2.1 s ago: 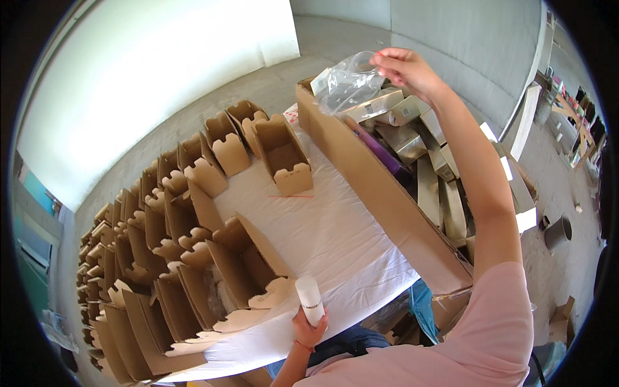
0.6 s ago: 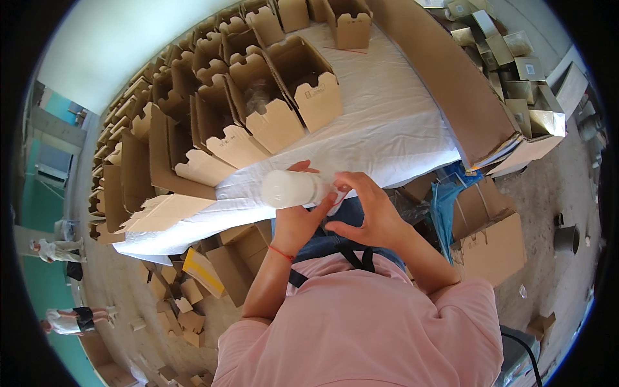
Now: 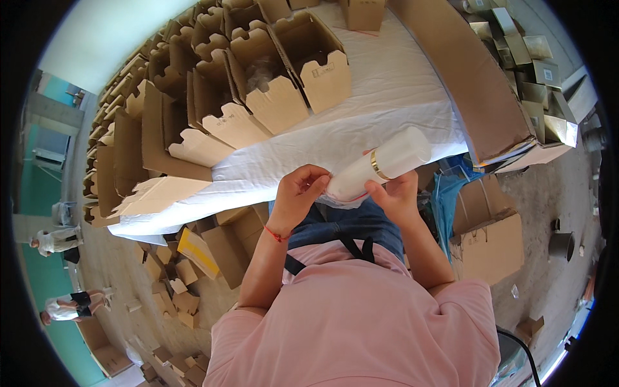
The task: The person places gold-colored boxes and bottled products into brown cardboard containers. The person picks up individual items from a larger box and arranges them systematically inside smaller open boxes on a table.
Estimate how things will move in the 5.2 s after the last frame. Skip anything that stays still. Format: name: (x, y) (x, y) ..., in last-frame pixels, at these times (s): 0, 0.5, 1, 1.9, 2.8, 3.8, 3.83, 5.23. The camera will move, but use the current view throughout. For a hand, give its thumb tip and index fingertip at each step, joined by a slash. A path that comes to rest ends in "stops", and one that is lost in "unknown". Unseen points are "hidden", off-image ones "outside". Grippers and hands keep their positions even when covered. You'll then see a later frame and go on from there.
white bottle with gold band: (377, 165) (344, 179) (335, 192) (323, 207) (296, 32) (307, 56) (306, 54) (308, 64)
clear plastic bag: (343, 196) (338, 189) (338, 212) (330, 207) (289, 34) (305, 54) (303, 52) (307, 63)
left hand: (323, 178)/(328, 176) (313, 169)/(315, 171) (326, 195)/(328, 194) (339, 222)/(334, 199) (297, 161)/(286, 139) (297, 162)/(297, 151) stops
right hand: (363, 184)/(369, 162) (348, 198)/(352, 158) (345, 206)/(348, 185) (334, 217)/(322, 191) (314, 41)/(313, 30) (321, 74)/(316, 70) (322, 71)/(317, 68) (356, 14)/outside

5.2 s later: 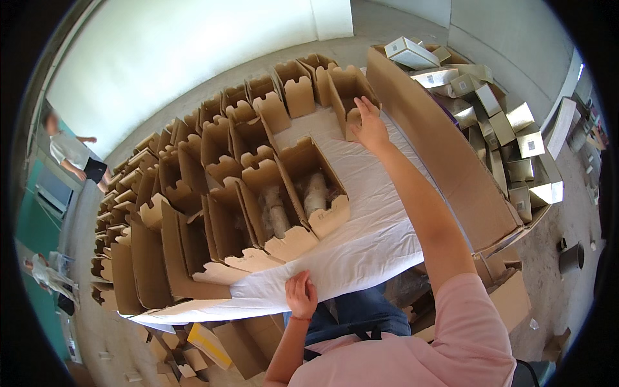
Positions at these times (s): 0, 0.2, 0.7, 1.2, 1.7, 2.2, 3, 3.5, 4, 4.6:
slim white bottle in plastic bag: hidden hidden hidden hidden hidden hidden hidden (459, 179) (348, 285) (365, 272)
small open cardboard box: (352, 100) (358, 102) (367, 172) stops
left hand: (309, 281)/(309, 272) (309, 282)/(310, 272) (309, 277)/(309, 267) (325, 262)/(323, 256) (330, 264)/(329, 259) (329, 264)/(331, 257) (331, 267)/(333, 262) (344, 259)/(338, 236) (339, 277)/(345, 253) (382, 305)/(368, 275)
right hand: (354, 127)/(358, 104) (363, 121)/(363, 112) (391, 182)/(390, 167) (453, 84)/(453, 82) (445, 92)/(448, 90) (448, 100)/(449, 92) (445, 100)/(443, 94) (492, 210)/(480, 173) (402, 281)/(386, 264) (384, 299)/(386, 273)

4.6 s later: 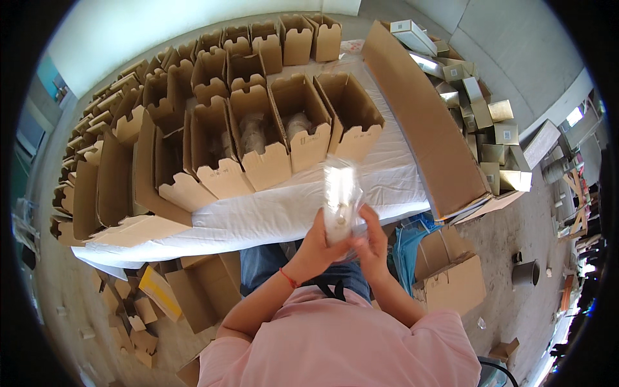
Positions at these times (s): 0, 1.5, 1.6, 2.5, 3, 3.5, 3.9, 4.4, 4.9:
slim white bottle in plastic bag: (339, 201) hidden hidden (337, 119) stops
small open cardboard box: (349, 114) (349, 114) (349, 114) (349, 114) (339, 113) (330, 121) (333, 114) (343, 99) (343, 99)
left hand: (352, 241)/(340, 210) (298, 208)/(301, 196) (301, 198)/(304, 183) (290, 156)/(294, 135) (284, 146)/(287, 140) (306, 208)/(310, 191) (305, 211)/(314, 191) (299, 184)/(303, 175) (312, 189)/(312, 181)
right hand: (355, 234)/(359, 208) (317, 87)/(319, 88) (303, 98)/(305, 98) (291, 134)/(289, 130) (379, 115)/(361, 122) (365, 150)/(357, 147) (369, 153)/(367, 145) (464, 147)/(474, 147) (457, 154)/(461, 152)

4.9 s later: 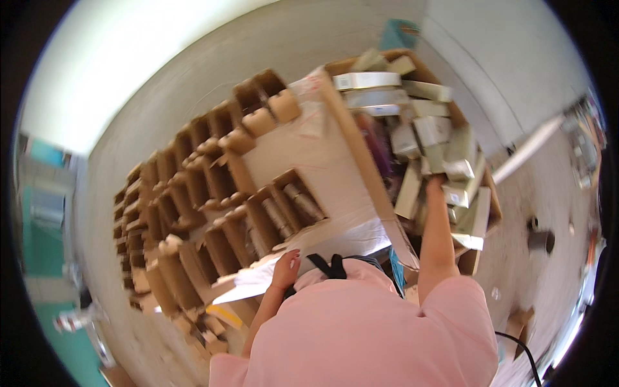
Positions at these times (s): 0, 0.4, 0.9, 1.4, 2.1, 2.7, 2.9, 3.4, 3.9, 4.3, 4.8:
cream bottle in plastic bag: hidden hidden hidden (307, 196) (313, 183) (347, 195) (373, 185) (405, 179) (323, 169) (321, 172) (319, 173)
small open cardboard box: (229, 179) (229, 179) (229, 179) (229, 179) (229, 179) (232, 160) (250, 132) (341, 180) (329, 172) stops
left hand: (298, 260)/(297, 252) (296, 260)/(296, 252) (305, 250)/(308, 241) (289, 194)/(307, 180) (320, 216)/(302, 197) (244, 175)/(241, 179) (253, 166)/(254, 167) (311, 175)/(313, 177) (309, 183)/(312, 184) stops
right hand: (431, 180)/(437, 172) (436, 185)/(439, 176) (429, 208)/(431, 191) (350, 217)/(353, 199) (327, 214)/(320, 208) (354, 210)/(348, 208) (381, 198)/(370, 199) (407, 202)/(400, 194) (328, 182)/(333, 169) (321, 188)/(325, 176) (327, 188)/(325, 180)

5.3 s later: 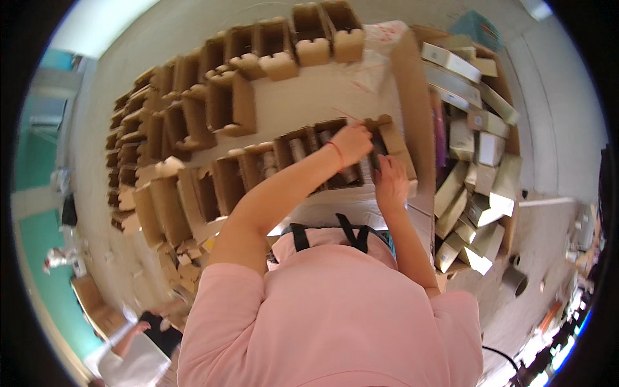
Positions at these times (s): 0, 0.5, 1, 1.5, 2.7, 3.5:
small open cardboard box: (389, 155) (387, 147) (386, 144) (373, 164) (366, 164) (366, 164)
pair of empty cardboard boxes: (327, 33) (327, 33) (327, 33) (327, 33) (329, 36) (481, 48)
pair of empty cardboard boxes: (261, 50) (261, 50) (261, 50) (261, 50) (257, 46) outside
left hand: (361, 149)/(360, 150) (356, 167)/(364, 152) (236, 220)/(233, 222) (229, 213)/(217, 212) (278, 71)/(269, 55) (322, 14)/(305, 15)
right hand: (380, 170)/(381, 155) (402, 156)/(406, 139) (394, 155)/(392, 148) (382, 174)/(381, 162) (330, 57)/(327, 47) (482, 79)/(483, 78)

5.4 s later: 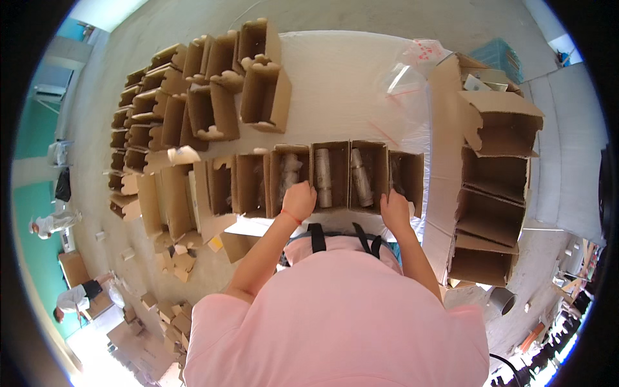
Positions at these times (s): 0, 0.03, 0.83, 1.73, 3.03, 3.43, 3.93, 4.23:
white bottle with gold band: (323, 177) (325, 176) (331, 37) (323, 44) stops
clear plastic bag: (323, 177) (325, 176) (331, 37) (323, 44) stops
slim white bottle in plastic bag: (361, 177) (362, 177) (367, 40) (355, 45) stops
small open cardboard box: (368, 177) (371, 176) (375, 36) (364, 43) stops
small open cardboard box: (331, 177) (333, 176) (337, 34) (329, 41) stops
small open cardboard box: (406, 182) (408, 182) (411, 43) (397, 49) stops
small open cardboard box: (290, 177) (292, 176) (300, 33) (297, 44) stops
small open cardboard box: (252, 184) (252, 184) (252, 184) (252, 184) (348, 115) (333, 93) (341, 95) (341, 95)
small open cardboard box: (221, 186) (221, 186) (221, 186) (221, 186) (304, 107) (300, 93) stops
small open cardboard box: (265, 95) (265, 95) (265, 95) (265, 95) (265, 95) (268, 97) (245, 115) (237, 108)
left hand: (315, 188)/(308, 191) (316, 186)/(310, 189) (322, 40)/(312, 44) (210, 208)/(205, 203) (326, 126)/(321, 131) (249, 89)/(240, 85) (243, 81)/(237, 79) (275, 57)/(267, 62)
right hand: (383, 193)/(388, 197) (386, 192)/(391, 196) (392, 49)/(396, 54) (285, 178)/(283, 167) (361, 132)/(362, 129) (341, 107)/(348, 88) (317, 111)/(330, 111) (319, 115)/(332, 116)

